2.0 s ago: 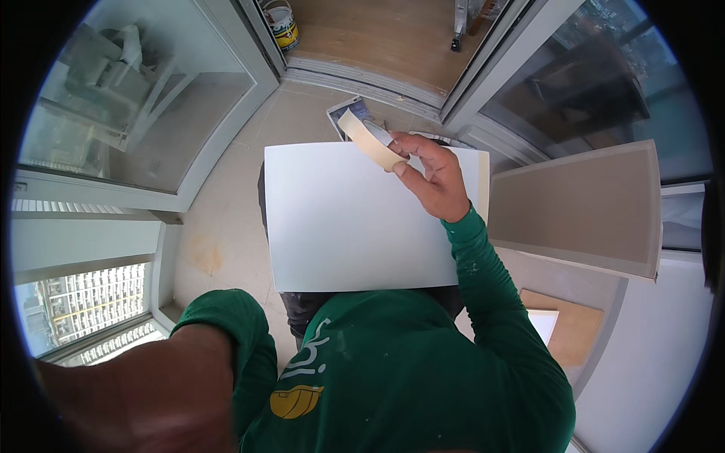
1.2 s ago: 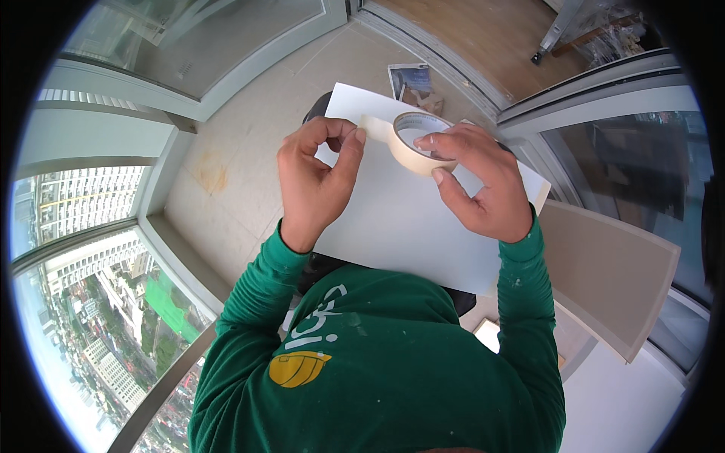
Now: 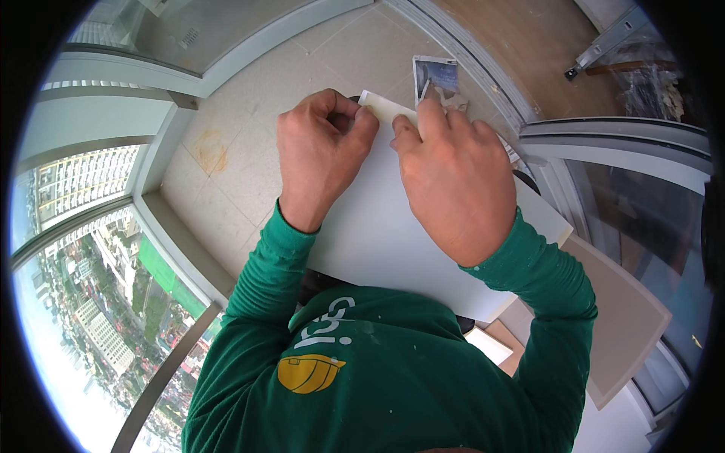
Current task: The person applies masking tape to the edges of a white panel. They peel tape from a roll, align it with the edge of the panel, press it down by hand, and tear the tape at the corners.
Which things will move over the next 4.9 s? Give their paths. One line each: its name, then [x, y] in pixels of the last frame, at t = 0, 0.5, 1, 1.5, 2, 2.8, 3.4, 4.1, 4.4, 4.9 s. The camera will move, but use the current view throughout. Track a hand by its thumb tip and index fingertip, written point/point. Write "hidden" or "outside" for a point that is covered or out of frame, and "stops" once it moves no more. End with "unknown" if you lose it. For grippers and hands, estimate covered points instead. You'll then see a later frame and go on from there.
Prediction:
left hand: [362, 115]/[353, 119] [361, 114]/[351, 117] [363, 113]/[353, 116] [367, 113]/[355, 116] [366, 112]/[352, 116] [369, 114]/[357, 102] [366, 120]/[365, 100] [350, 87]/[359, 91] [374, 90]/[370, 89] [359, 78]/[375, 90]

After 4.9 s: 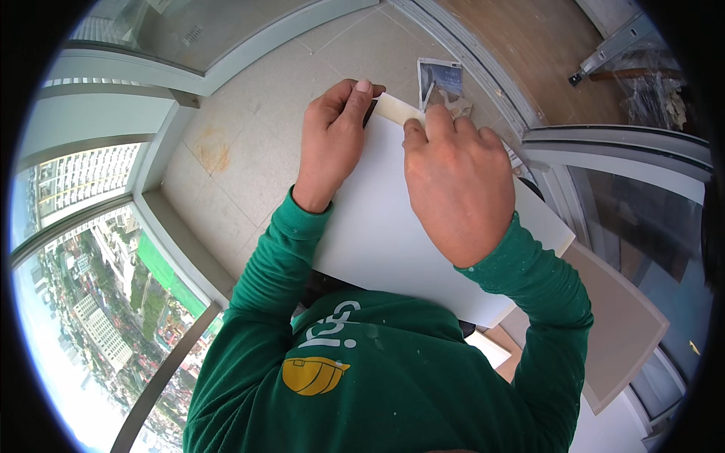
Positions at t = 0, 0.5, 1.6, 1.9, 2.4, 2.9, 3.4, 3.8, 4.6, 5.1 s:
roll of beige masking tape: hidden hidden [485, 153] [524, 190] [544, 236] hidden hidden hidden hidden hidden
white rectangular panel: [427, 215] [427, 214] [441, 223] [441, 224] [448, 236] stops
left hand: [368, 83]/[383, 95] [387, 94]/[387, 95] [394, 95]/[389, 95] [393, 96]/[388, 95] [386, 100]/[383, 99] [381, 100]/[379, 99] [392, 137]/[398, 99] [421, 190]/[439, 150] [421, 187]/[434, 144] [422, 186]/[435, 144]
right hand: [424, 149]/[431, 145] [425, 152]/[430, 143] [467, 157]/[461, 128] [517, 185]/[515, 161] [534, 231]/[537, 215] [531, 233]/[533, 217] [530, 229]/[534, 213] [531, 230]/[534, 217] [528, 227]/[533, 219] [528, 223]/[533, 220]

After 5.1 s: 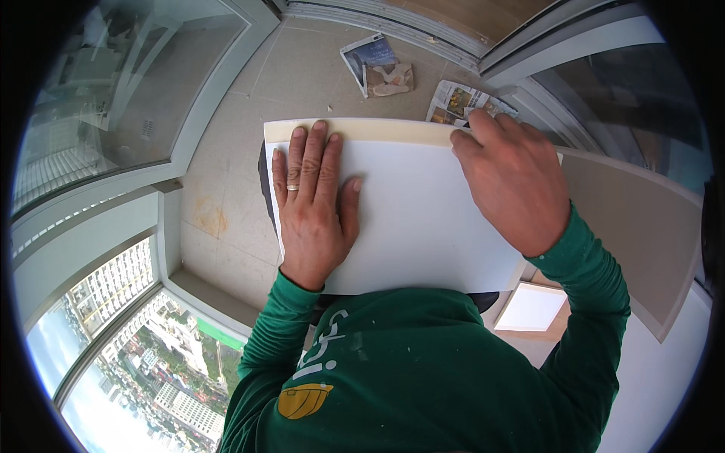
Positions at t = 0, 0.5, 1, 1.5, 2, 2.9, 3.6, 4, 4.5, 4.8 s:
roll of beige masking tape: hidden hidden hidden hidden hidden [523, 162] [595, 194] [585, 198] hidden hidden
white rectangular panel: [397, 208] [407, 208] [405, 217] [413, 221] [412, 218] [413, 215] [418, 218] [423, 218] [432, 215] [432, 214]
left hand: [350, 178]/[336, 135] [438, 194]/[437, 139] [324, 168]/[287, 126] [426, 180]/[414, 130] [438, 188]/[434, 141] [438, 187]/[440, 159] [432, 187]/[432, 161] [426, 193]/[425, 166] stops
right hand: [480, 160]/[484, 154] [477, 157]/[477, 148] [473, 156]/[478, 156] [474, 160]/[479, 157] [473, 159]/[474, 152] [517, 171]/[510, 140] [584, 192]/[579, 173] [570, 191]/[569, 175] stops

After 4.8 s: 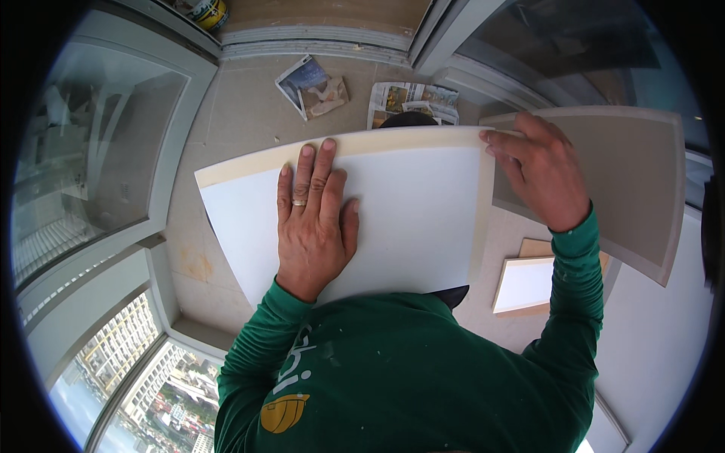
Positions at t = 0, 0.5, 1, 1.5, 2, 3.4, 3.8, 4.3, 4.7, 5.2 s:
left hand: [347, 201]/[338, 173] [348, 200]/[339, 172] [348, 200]/[339, 171] [365, 203]/[346, 170] [368, 204]/[350, 171] unknown

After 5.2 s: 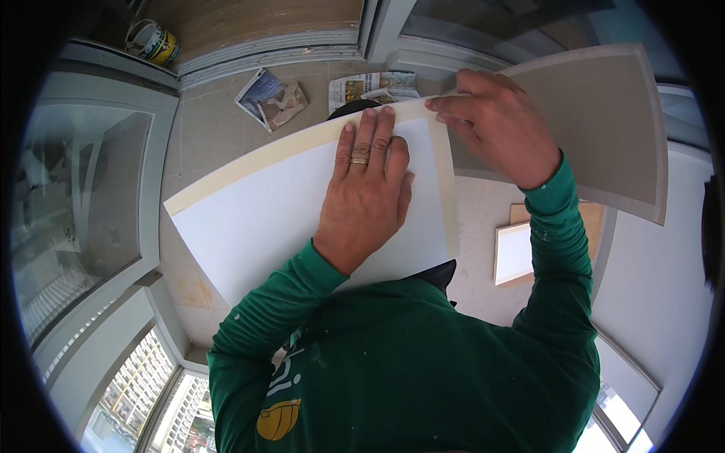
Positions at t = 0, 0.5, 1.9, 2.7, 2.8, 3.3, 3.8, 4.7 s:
left hand: [404, 177]/[396, 143] [407, 176]/[404, 148] [413, 176]/[417, 140] unknown
right hand: [450, 119]/[440, 105] [452, 121]/[441, 106] [449, 117]/[440, 104] [468, 120]/[457, 107] [470, 121]/[459, 109] [473, 116]/[462, 104] stops

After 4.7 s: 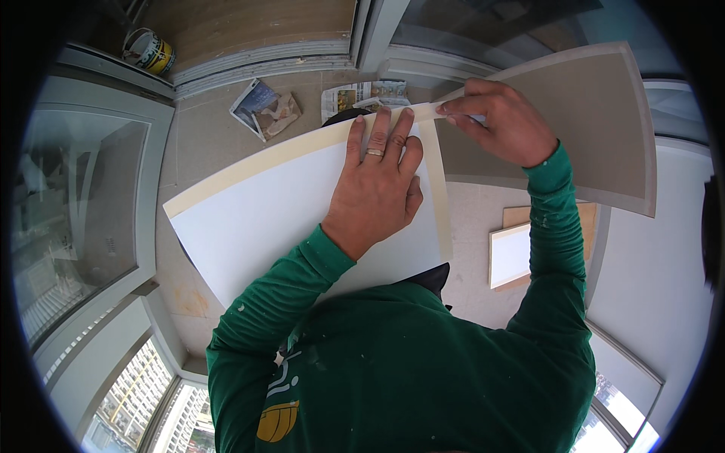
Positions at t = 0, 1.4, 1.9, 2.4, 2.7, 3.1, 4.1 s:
roll of beige masking tape: [471, 118] [461, 116] [457, 115] [448, 119] [435, 115] [411, 120] [411, 120]
white rectangular panel: [321, 208] [321, 207] [319, 211] [311, 226] [320, 220] [310, 213] [288, 214]
left hand: [410, 181]/[408, 143] [421, 173]/[426, 138] [432, 176]/[428, 140] [381, 182]/[360, 133] [239, 218]/[200, 193] [200, 237]/[162, 222] [177, 241]/[143, 226]
right hand: [458, 119]/[448, 109] [453, 119]/[441, 108] [444, 118]/[436, 101] [444, 122]/[433, 103] [432, 120]/[422, 96] [446, 128]/[448, 104] [403, 249]/[404, 235]

